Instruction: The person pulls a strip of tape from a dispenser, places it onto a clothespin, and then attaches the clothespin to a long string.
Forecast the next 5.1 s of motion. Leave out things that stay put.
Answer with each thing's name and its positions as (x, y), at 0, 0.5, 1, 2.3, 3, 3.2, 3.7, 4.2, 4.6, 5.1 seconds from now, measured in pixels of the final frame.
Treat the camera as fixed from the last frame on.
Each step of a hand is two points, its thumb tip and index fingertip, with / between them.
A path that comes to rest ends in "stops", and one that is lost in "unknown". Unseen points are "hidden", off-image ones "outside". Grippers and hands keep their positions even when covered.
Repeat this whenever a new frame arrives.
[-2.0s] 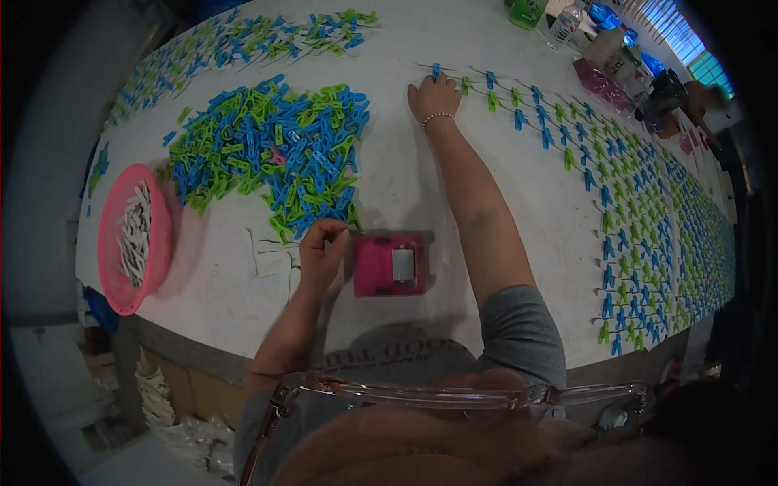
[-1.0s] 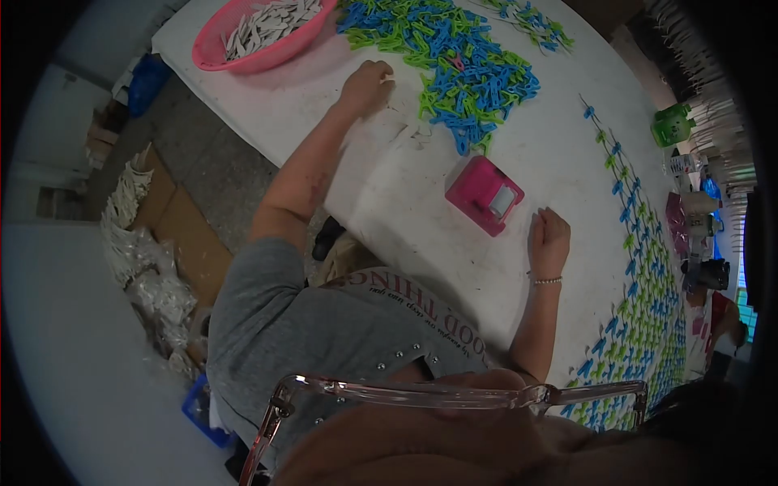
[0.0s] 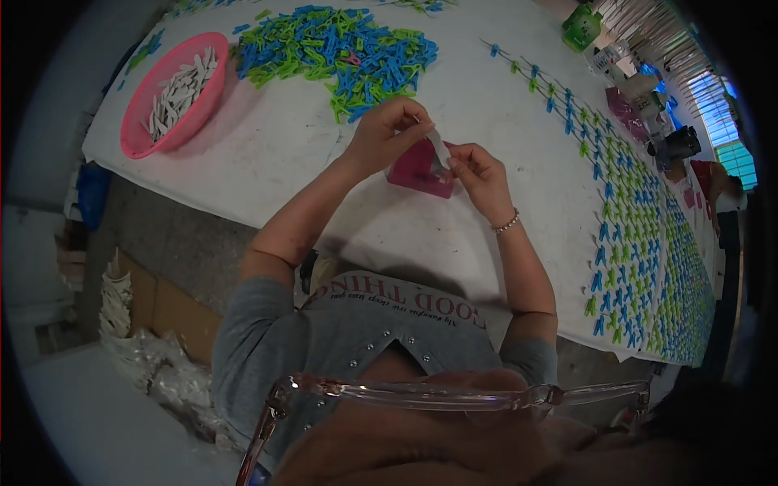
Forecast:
blue clothespin: hidden hidden hidden hidden hidden hidden (399, 65) (449, 135) (438, 142) (495, 129)
white strip: (439, 147) (433, 154) (455, 161) (448, 162) (436, 112) (405, 112) (400, 104) (409, 120) (420, 130) (487, 118)
left hand: (428, 128)/(424, 123) (417, 146)/(421, 140) (434, 159)/(430, 154) (428, 161)/(429, 148) (420, 135)/(415, 119) (403, 128)/(395, 112) (396, 125)/(389, 106) (408, 139)/(404, 117) (414, 153)/(411, 129) (414, 146)/(417, 122)
right hand: (450, 163)/(448, 154) (449, 161)/(446, 154) (476, 173)/(471, 162) (461, 175)/(460, 156) (465, 122)/(464, 111) (411, 82)/(415, 72) (399, 67)/(409, 66) (459, 153)/(468, 131) (447, 163)/(454, 142) (500, 148)/(501, 141)

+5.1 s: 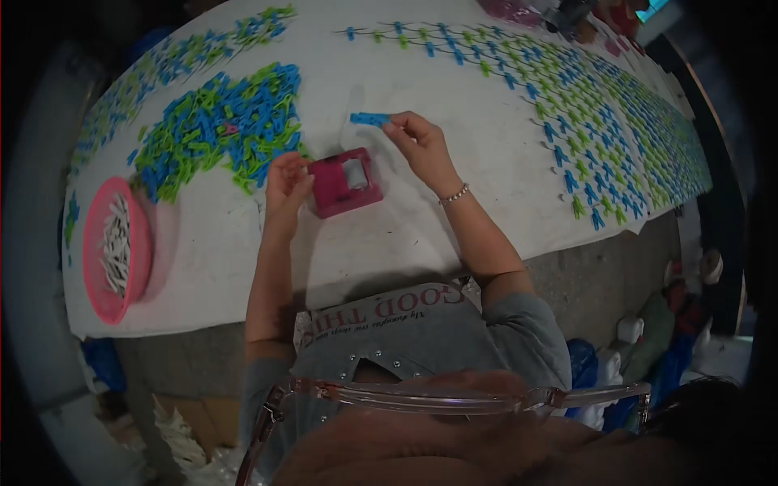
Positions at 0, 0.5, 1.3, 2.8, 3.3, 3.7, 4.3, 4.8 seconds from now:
blue clothespin: (370, 119) (509, 96) (518, 98) stops
white strip: (355, 115) (506, 94) (515, 93) stops
left hand: (315, 180)/(304, 157) (292, 168)/(284, 154) (282, 167)/(277, 157) stops
right hand: (389, 131)/(387, 123) (516, 100)/(508, 101) (514, 141)/(515, 143) (583, 197)/(583, 190) (579, 193)/(577, 185) (566, 164)/(565, 156) (560, 136)/(559, 132) (554, 123)/(553, 117)

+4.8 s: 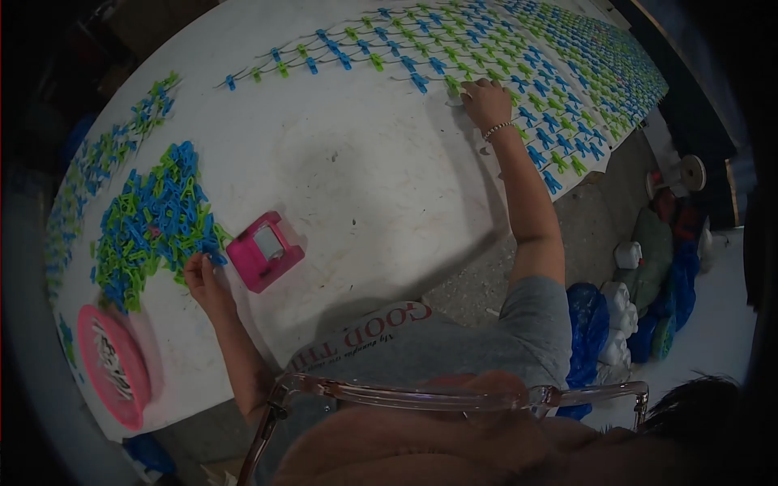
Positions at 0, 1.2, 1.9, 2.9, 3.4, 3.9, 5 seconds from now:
right hand: (467, 95)/(464, 89) (430, 82)/(431, 86) (452, 59)/(452, 57) (441, 65)/(439, 63) (436, 68)/(437, 66) (431, 83)/(429, 82) (308, 181)/(319, 178)

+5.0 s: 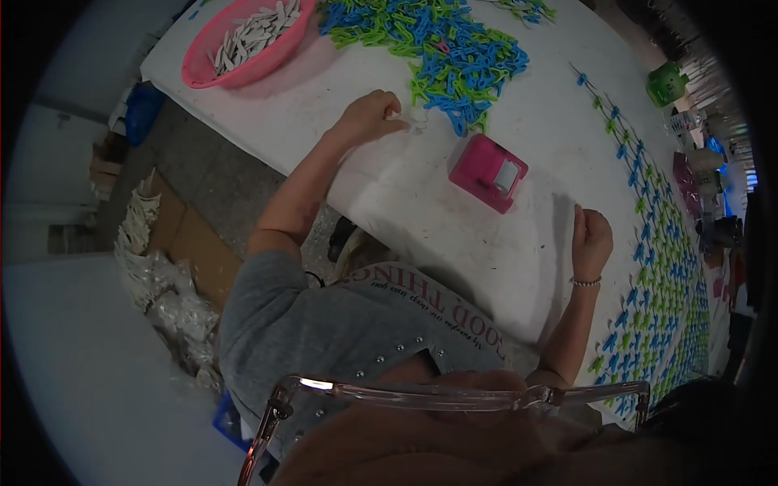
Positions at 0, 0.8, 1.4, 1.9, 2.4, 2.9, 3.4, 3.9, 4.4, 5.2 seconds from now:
blue clothespin: hidden hidden hidden hidden hidden hidden hidden (485, 105) (545, 154) (507, 169)
white strip: (401, 118) (516, 169) (511, 177) (544, 175) (513, 166) (520, 184) (532, 158) (494, 137) (488, 130) (498, 151)
left hand: (402, 123)/(395, 111) (508, 151)/(521, 147) (491, 163)/(490, 157) (518, 182)/(516, 174) (508, 165)/(515, 150) (499, 177)/(505, 165) (509, 172)/(514, 156) (480, 155)/(481, 134) (478, 150)/(480, 128) (484, 171)/(488, 144)
right hand: (580, 208)/(582, 216) (522, 184)/(526, 174) (523, 192)/(523, 183) (544, 181)/(556, 165) (511, 182)/(518, 166) (533, 199)/(538, 182) (554, 174)/(554, 151) (490, 112)/(488, 101) (548, 168)/(558, 154) (509, 188)/(524, 170)

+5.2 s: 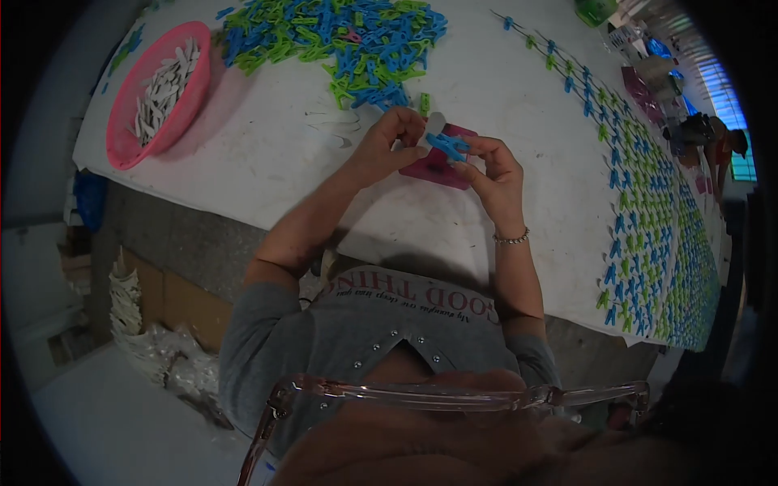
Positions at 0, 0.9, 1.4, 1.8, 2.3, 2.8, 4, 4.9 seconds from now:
blue clothespin: (447, 146) (604, 154) (607, 156) (607, 155) hidden hidden hidden hidden
white strip: (432, 129) (602, 146) (605, 149) (605, 149) hidden hidden hidden hidden
white strip: hidden hidden hidden hidden (317, 110) (327, 103) (450, 143) (468, 139)
left hand: (423, 155)/(420, 125) (403, 122)/(405, 99) (406, 125)/(406, 102) (401, 116)/(401, 95) (309, 112)/(307, 102) (314, 112)/(313, 104) (429, 138)/(430, 133) (461, 144)/(462, 125)
right hand: (456, 165)/(465, 141) (605, 157)/(602, 157) (609, 159)/(605, 159) (609, 158)/(604, 159) (531, 132)/(530, 133) (531, 135)/(529, 134) (475, 156)/(471, 149) (468, 150)/(472, 130)

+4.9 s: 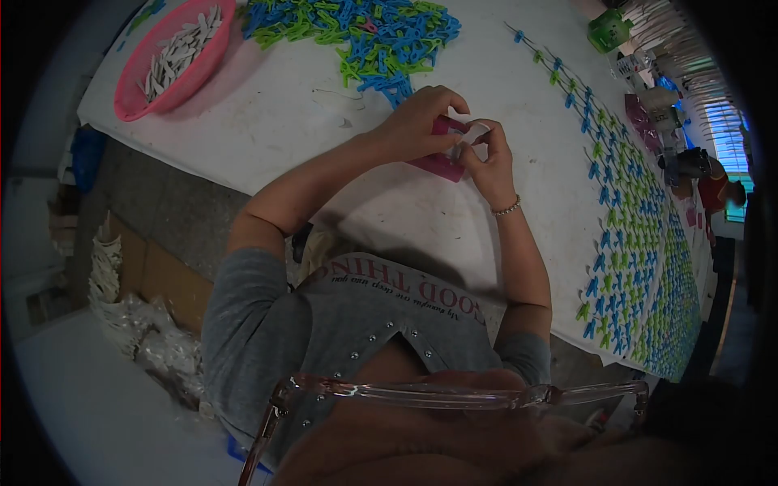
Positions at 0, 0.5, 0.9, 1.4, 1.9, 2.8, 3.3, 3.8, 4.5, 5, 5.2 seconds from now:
green clothespin: (426, 97) (426, 97) (426, 97) (440, 96) (457, 96) (475, 157) (540, 154) (571, 142) (593, 148) stops
white strip: (466, 134) (452, 142) (480, 148) (435, 92) (427, 114) (469, 144) (532, 146) (571, 137) (593, 142) stops
left hand: (458, 137)/(462, 118) (436, 137)/(443, 122) (456, 148)/(464, 135) (422, 112)/(421, 91) (412, 136)/(411, 113) (442, 162)/(448, 135) (451, 192)/(454, 178) (449, 217)/(453, 209) (449, 221)/(451, 211) (342, 122)/(346, 100) (338, 131)/(345, 114)
right hand: (464, 145)/(470, 125) (466, 156)/(467, 140) (498, 163)/(498, 144) (451, 106)/(465, 114) (468, 102)/(473, 105) (481, 175)/(496, 166) (547, 164)/(535, 165) (567, 144)/(561, 141) (590, 147)/(584, 144) (517, 138)/(515, 140) (510, 145)/(509, 146)

